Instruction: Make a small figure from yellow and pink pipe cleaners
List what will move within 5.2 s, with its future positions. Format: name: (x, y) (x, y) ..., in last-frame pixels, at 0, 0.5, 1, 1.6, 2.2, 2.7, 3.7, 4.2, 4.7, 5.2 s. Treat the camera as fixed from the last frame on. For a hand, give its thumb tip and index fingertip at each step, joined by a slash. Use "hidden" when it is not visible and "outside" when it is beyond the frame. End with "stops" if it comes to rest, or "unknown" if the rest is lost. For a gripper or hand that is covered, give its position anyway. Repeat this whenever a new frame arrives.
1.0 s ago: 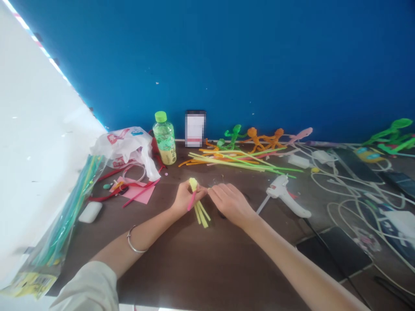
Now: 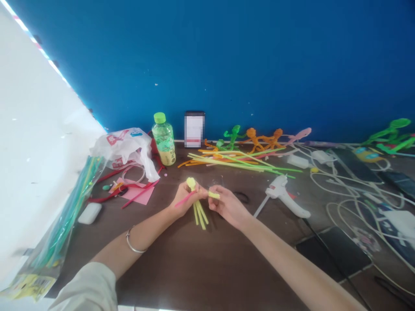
yellow and pink pipe cleaner figure: (195, 195) (192, 194) (193, 195) (196, 197) (194, 194) (195, 195) (205, 186) (217, 191) (208, 186) (199, 183)
left hand: (207, 194)/(196, 192) (204, 189)/(194, 190) (207, 195)/(197, 194) (210, 197)/(201, 195) (208, 194)/(200, 192) (207, 193)/(200, 191) (207, 183)/(208, 181) (213, 182)/(217, 187) (205, 181)/(206, 183) (201, 179)/(200, 178)
right hand: (209, 194)/(212, 194) (205, 198)/(202, 203) (212, 197)/(205, 192) (212, 194)/(212, 200) (215, 197)/(211, 195) (212, 195)/(212, 200) (223, 190)/(220, 192) (239, 187)/(232, 185) (236, 189)/(232, 187) (240, 179)/(235, 177)

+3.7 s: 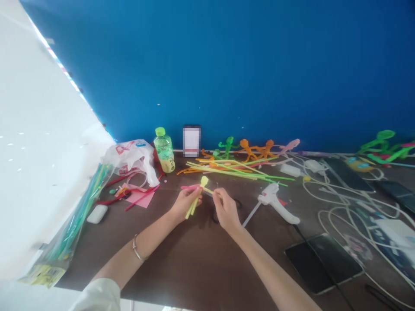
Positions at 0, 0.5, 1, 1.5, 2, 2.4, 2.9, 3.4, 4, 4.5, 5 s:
yellow and pink pipe cleaner figure: (199, 191) (209, 195) (202, 191) (194, 188) (200, 193) (203, 194) (201, 193) (200, 194) (194, 190) (189, 187) (194, 187)
left hand: (200, 188)/(202, 187) (207, 187)/(210, 192) (200, 186)/(201, 188) (196, 184)/(196, 184) (203, 190)/(202, 188) (203, 190)/(204, 192) (201, 188)/(204, 190) (206, 191)/(205, 192) (196, 185)/(196, 187) (193, 183)/(192, 182) (192, 182)/(196, 183)
right hand: (215, 194)/(213, 196) (228, 191)/(224, 190) (225, 193)/(223, 192) (230, 185)/(226, 183) (215, 194)/(214, 190) (217, 194)/(215, 195) (214, 197)/(214, 192) (214, 197)/(215, 195) (226, 192)/(222, 191) (211, 172)/(208, 169) unknown

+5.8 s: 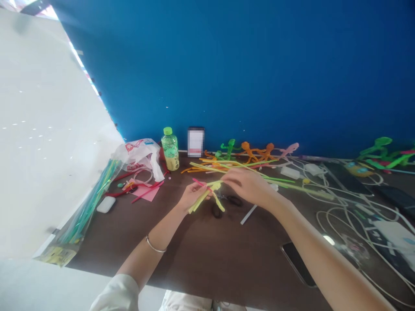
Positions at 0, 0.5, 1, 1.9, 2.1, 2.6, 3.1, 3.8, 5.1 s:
yellow and pink pipe cleaner figure: (210, 190) (208, 191) (207, 189) (208, 192) (208, 192) (213, 204) (208, 199) (200, 189) (199, 188)
yellow pipe cleaner: (276, 181) (267, 201) (258, 201) (256, 202) (255, 202) (253, 181) (249, 182) (250, 207) (233, 216)
left hand: (207, 186)/(207, 186) (208, 188)/(207, 188) (207, 188)/(206, 186) (207, 189)/(208, 188) (207, 189)/(208, 189) (212, 199)/(214, 202) (211, 191)/(210, 195) (199, 184)/(199, 188) (197, 183)/(198, 188)
right hand: (225, 180)/(221, 182) (225, 187)/(224, 191) (220, 190)/(219, 193) (219, 192)/(218, 195) (220, 192)/(219, 195) (221, 194)/(222, 198) (213, 189)/(213, 193) (214, 193)/(212, 195) (204, 205)/(197, 200)

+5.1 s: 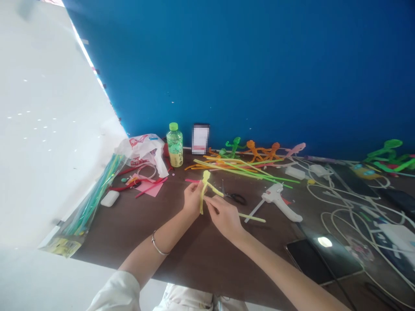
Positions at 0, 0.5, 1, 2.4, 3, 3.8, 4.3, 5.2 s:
yellow and pink pipe cleaner figure: (204, 186) (210, 190) (212, 189) (206, 186) (209, 188) (205, 187) (201, 186) (205, 187)
yellow pipe cleaner: (240, 215) (257, 202) (227, 184) (248, 223) (262, 199) (236, 206) (242, 213) (255, 208)
left hand: (203, 181)/(203, 185) (211, 186)/(210, 188) (211, 185)/(209, 188) (203, 181)/(203, 185) (209, 183)/(207, 187) (212, 186)/(210, 185) (207, 183)/(207, 184) (212, 186)/(211, 188)
right hand: (209, 202)/(202, 198) (228, 192)/(221, 189) (228, 185)/(225, 187) (217, 203)/(208, 197) (232, 186)/(226, 184) (222, 181)/(223, 182) (216, 199)/(208, 197) (220, 189)/(217, 191)

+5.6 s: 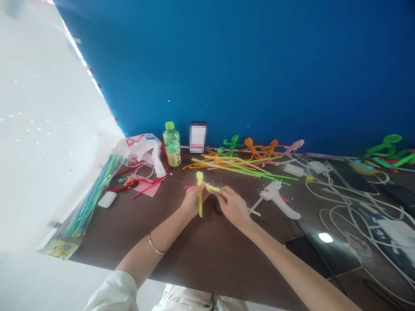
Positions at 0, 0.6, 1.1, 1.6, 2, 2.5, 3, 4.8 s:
yellow and pink pipe cleaner figure: (200, 187) (200, 186) (204, 187) (199, 185) (208, 192) (216, 199) (221, 194) (213, 206)
yellow pipe cleaner: (249, 210) (246, 211) (224, 182) (248, 211) (220, 197) hidden hidden hidden
left hand: (206, 183)/(208, 185) (207, 183)/(207, 187) (211, 185)/(210, 189) (205, 183)/(205, 187) (212, 191)/(211, 193) (216, 199)/(219, 206) (222, 198)/(223, 188) (214, 195)/(207, 208)
right hand: (219, 193)/(214, 194) (214, 198)/(208, 197) (226, 184)/(223, 186) (215, 199)/(210, 197) (221, 196)/(219, 198) (221, 199)/(221, 204) (224, 197)/(223, 200) unknown

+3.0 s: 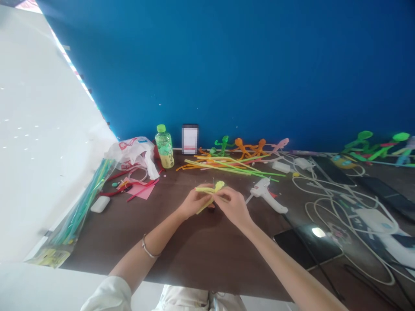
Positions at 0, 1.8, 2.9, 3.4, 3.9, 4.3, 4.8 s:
yellow and pink pipe cleaner figure: (213, 193) (204, 205) (204, 188) (200, 188) (206, 193) (211, 195) (212, 197)
left hand: (213, 197)/(214, 187) (205, 194)/(199, 207) (205, 189)/(205, 186) (200, 185)/(203, 189) (206, 190)/(206, 196) (210, 192)/(204, 201) (212, 194)/(206, 202)

